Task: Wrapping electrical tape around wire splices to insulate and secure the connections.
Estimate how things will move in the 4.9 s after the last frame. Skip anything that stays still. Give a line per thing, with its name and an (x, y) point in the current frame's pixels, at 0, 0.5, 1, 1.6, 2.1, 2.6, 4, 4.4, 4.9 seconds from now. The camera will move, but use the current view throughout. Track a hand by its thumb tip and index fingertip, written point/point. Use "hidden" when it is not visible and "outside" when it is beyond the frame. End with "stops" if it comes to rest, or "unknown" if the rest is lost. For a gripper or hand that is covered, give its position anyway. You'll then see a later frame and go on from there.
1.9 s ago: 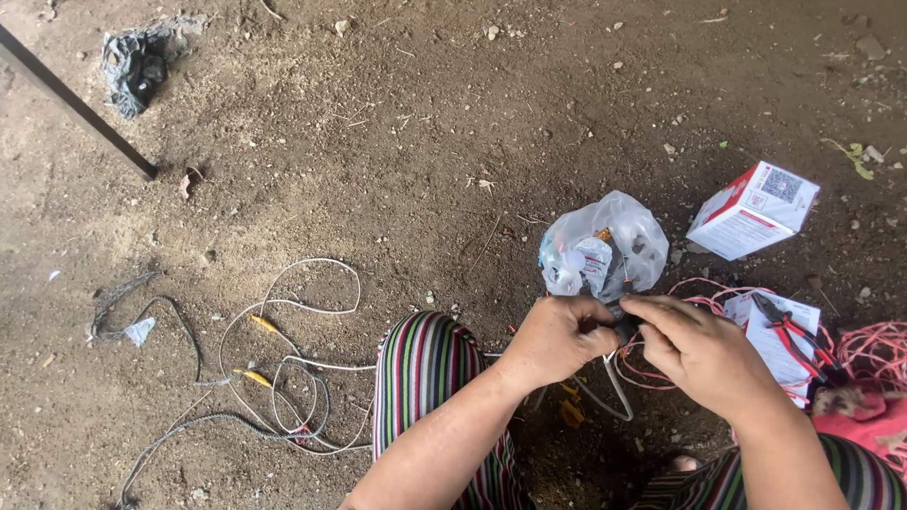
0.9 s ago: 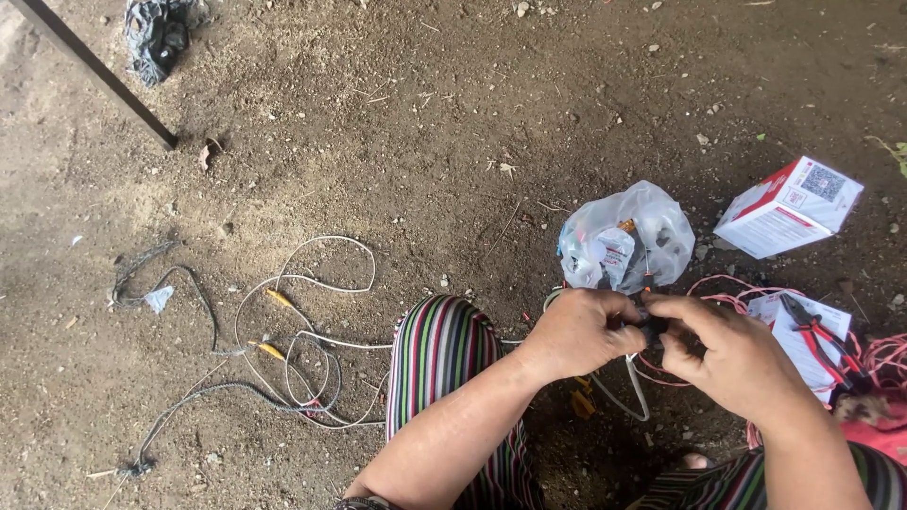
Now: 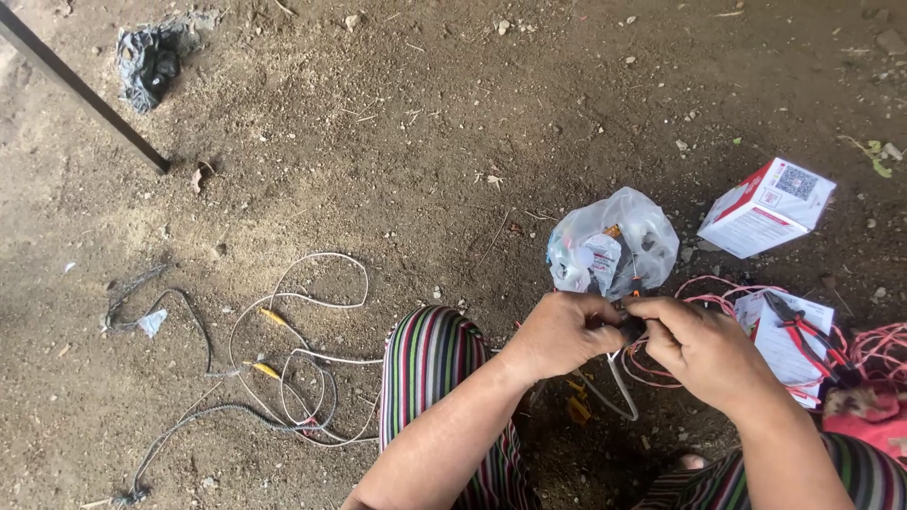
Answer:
black electrical tape roll: (629, 326) (628, 330) (627, 329) (624, 300) (612, 299) (611, 306) (620, 309) (627, 315) (628, 322)
white cable with spliced end: (615, 371) (617, 374) (619, 374) (615, 350) (619, 361) (624, 369) (617, 370) (617, 372) (609, 374)
left hand: (615, 344)/(617, 330) (611, 346)/(615, 334) (612, 345)/(616, 333) (611, 325)/(614, 317) (607, 329)/(604, 316) (611, 336)/(607, 322) (605, 338)/(610, 327) (615, 342)/(619, 335) (612, 349)/(618, 335)
right hand: (652, 340)/(641, 310) (644, 349)/(638, 321) (645, 337)/(642, 321) (648, 319)/(652, 298) (655, 317)/(651, 307) (655, 318)/(650, 316) (656, 324)/(654, 316) (656, 319)/(660, 308) (651, 327)/(656, 318)

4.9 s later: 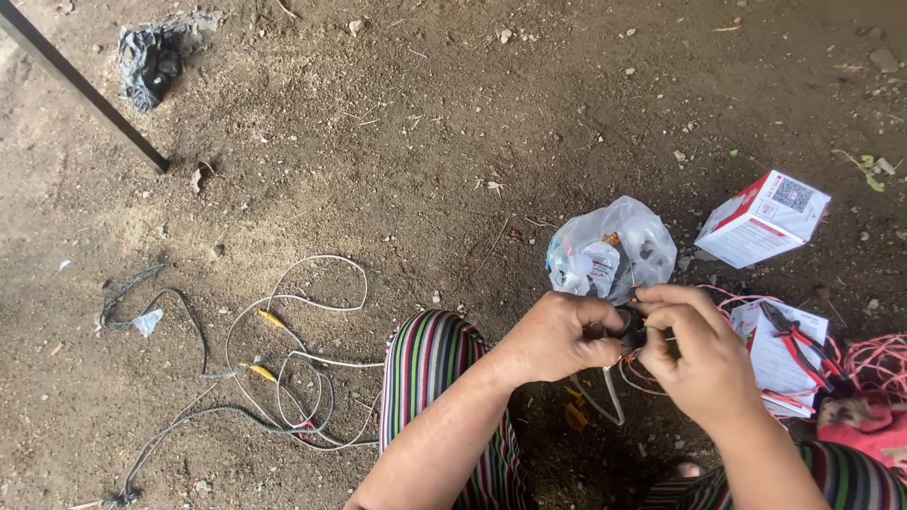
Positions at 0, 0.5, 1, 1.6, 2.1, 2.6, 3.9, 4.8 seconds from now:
black electrical tape roll: (628, 327) (627, 324) (631, 334) (635, 335) (633, 346) (633, 342) (652, 358) (648, 307)
white cable with spliced end: (609, 380) (606, 375) (604, 380) (608, 380) (593, 384) (602, 386) (611, 411) (652, 349)
left hand: (612, 354)/(619, 341) (613, 345)/(621, 335) (616, 359)/(618, 348) (621, 358)/(620, 350) (613, 362)/(611, 360) (621, 366)/(622, 357) (630, 389)/(628, 378) (615, 343)/(631, 324)
right hand: (651, 333)/(656, 324) (646, 343)/(651, 330) (652, 332)/(663, 320) (654, 322)/(656, 314) (697, 329)/(667, 310) (650, 341)/(654, 333) (702, 296)/(697, 291) (664, 309)/(663, 302)

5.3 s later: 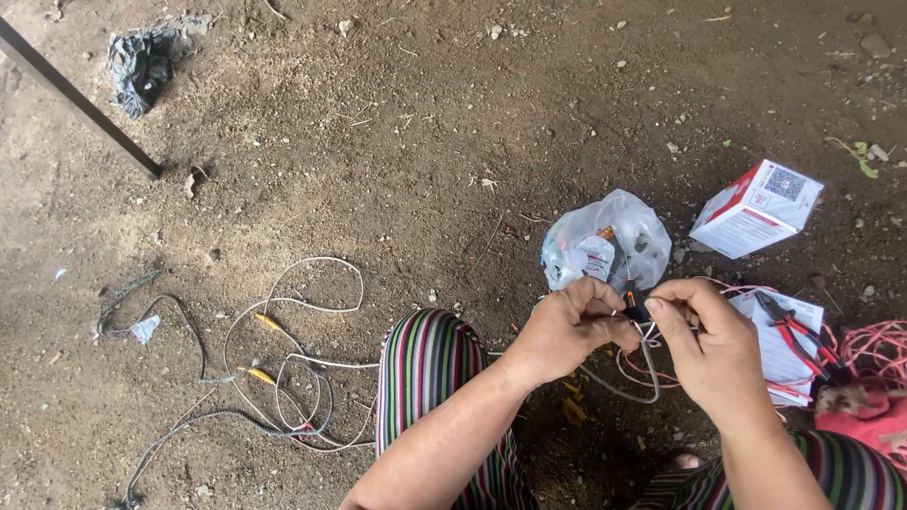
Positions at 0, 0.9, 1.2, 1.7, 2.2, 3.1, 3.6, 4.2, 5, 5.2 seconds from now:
black electrical tape roll: (636, 305) (630, 307) (625, 309) (617, 306) (622, 304) (630, 301) (618, 329) (605, 360) stops
white cable with spliced end: (643, 341) (642, 345) (637, 346) (637, 355) (639, 349) (626, 332) (617, 348) (617, 345) (615, 329) (615, 321)
left hand: (621, 330)/(621, 317) (617, 325)/(628, 322) (613, 329)/(602, 309) (601, 326)/(608, 299) (610, 338)/(616, 307) (601, 340)/(612, 313) (591, 329)/(593, 319) (597, 332)/(599, 322) (593, 333)/(603, 324) (608, 328)/(608, 328)
right hand: (653, 312)/(655, 301) (647, 316)/(649, 301) (638, 324)/(637, 308) (633, 339)/(630, 325) (630, 365)/(627, 336) (630, 350)/(632, 324) (623, 338)/(633, 325) stops

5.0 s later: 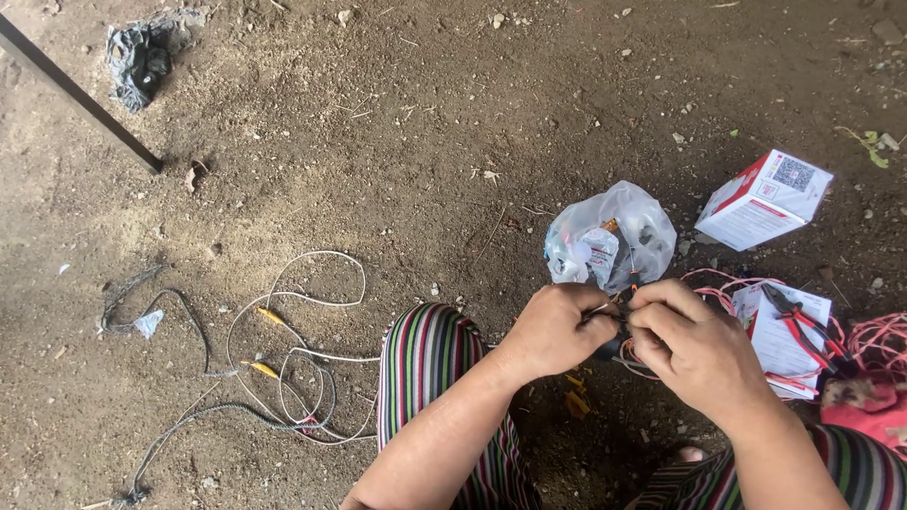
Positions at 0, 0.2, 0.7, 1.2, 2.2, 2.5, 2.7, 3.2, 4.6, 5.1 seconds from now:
black electrical tape roll: (608, 346) (610, 352) (613, 323) (639, 349) (684, 300) (672, 295) (651, 301) (636, 298) (617, 350) (689, 350)
white cable with spliced end: (624, 323) (623, 315) (595, 347) (602, 352) (671, 352) (671, 355) (669, 345) (649, 334) (595, 355) (628, 360)
left hand: (601, 326)/(611, 317) (616, 322)/(616, 322) (601, 299)/(610, 304) (602, 312)/(618, 298) (648, 348)/(645, 341) (647, 341)/(650, 341) (637, 342)/(645, 336) (634, 345)/(631, 339) (611, 312)/(617, 314) (632, 333)/(642, 333)
right hand: (638, 332)/(643, 322) (638, 330)/(641, 322) (588, 349)/(636, 326) (621, 351)/(644, 345) (697, 336)/(678, 292) (675, 341)/(660, 301) (666, 364)/(661, 302) (648, 344)/(646, 309) (627, 343)/(622, 329) (675, 332)/(683, 322)

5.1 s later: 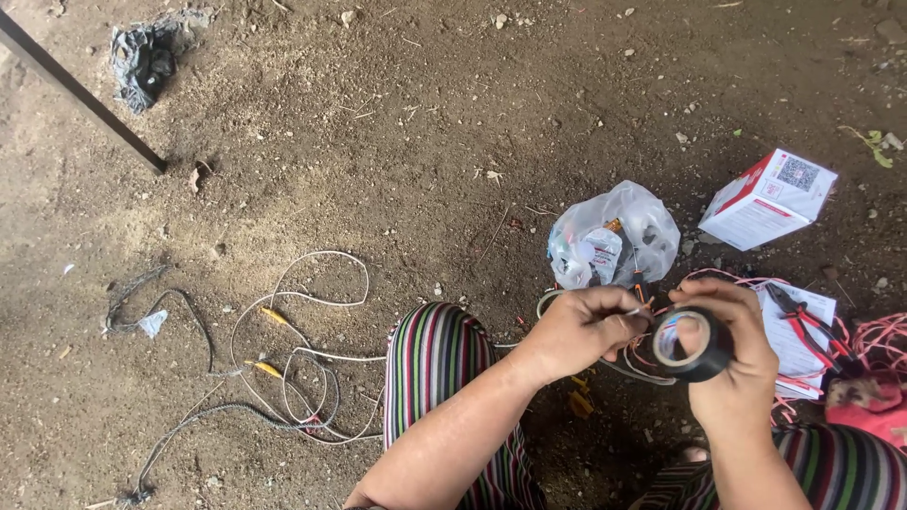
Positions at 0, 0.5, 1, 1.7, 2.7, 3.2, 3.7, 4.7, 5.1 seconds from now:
black electrical tape roll: (692, 343) (688, 330) (682, 322) (692, 315) (624, 283) (607, 272) (614, 259) (618, 317) (638, 308)
white cable with spliced end: (631, 354) (633, 340) (641, 342) (659, 348) (640, 323) (627, 316) (622, 298) (624, 359) (644, 356)
scissors with pale green handles: (551, 302) (551, 302) (551, 302) (551, 302) (551, 302) (551, 302) (551, 302) (551, 302) (578, 324)
left hand: (635, 327)/(644, 327) (646, 361)/(638, 356) (648, 366)/(640, 362) (648, 371)/(651, 357) (624, 312)/(622, 321) (605, 301)/(604, 315) (609, 287)/(602, 313) (602, 352)/(582, 360) (621, 347)/(603, 358)
right hand: (677, 325)/(685, 314) (671, 318)/(669, 307) (669, 313)/(671, 299) (686, 304)/(685, 303) (679, 295)/(692, 275) unknown

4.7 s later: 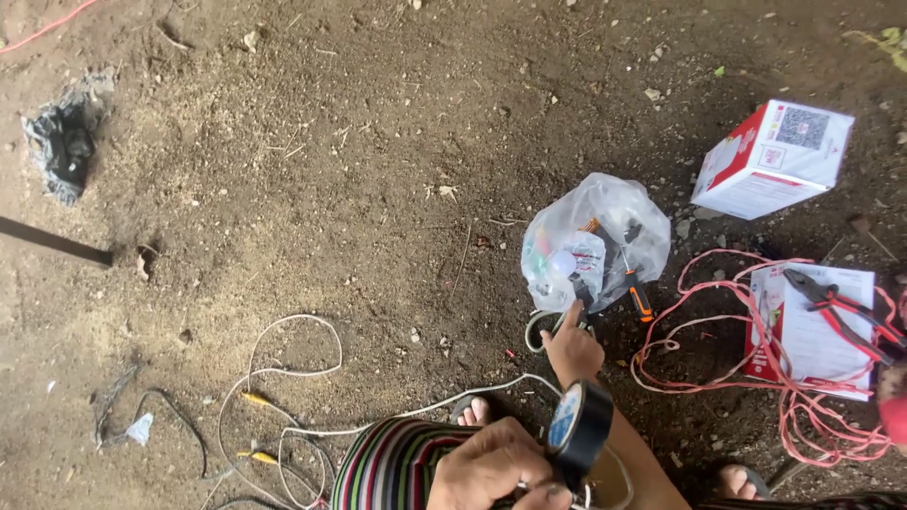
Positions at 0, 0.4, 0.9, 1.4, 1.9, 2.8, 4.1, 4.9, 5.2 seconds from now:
black electrical tape roll: (578, 426) (596, 425) (607, 381) (585, 347) (520, 397) (543, 410) (553, 397) (543, 373) (531, 354)
white cable with spliced end: (595, 493) (616, 502) (605, 457) (618, 432) (534, 473) (541, 486) (546, 476) (549, 471) (554, 454)
scissors with pale green handles: (550, 326) (566, 345) (602, 378) (779, 377) (655, 398) (666, 428) (653, 437) (678, 385) (750, 329)
left hand: (565, 491)/(543, 502) (582, 499)/(565, 509) (584, 441)/(579, 429) (566, 414)/(566, 400) (501, 481)/(506, 478) (520, 485)/(512, 481) (529, 468)/(510, 477) (524, 464)/(510, 470) (533, 443)/(518, 456)
right hand: (546, 328)/(583, 302) (566, 356)/(596, 309) (590, 386)/(596, 356) (770, 350)/(721, 343) (700, 432)/(664, 406) (685, 478)/(653, 400) (667, 480)/(646, 429) (669, 362)/(659, 366) (697, 336)/(722, 292)

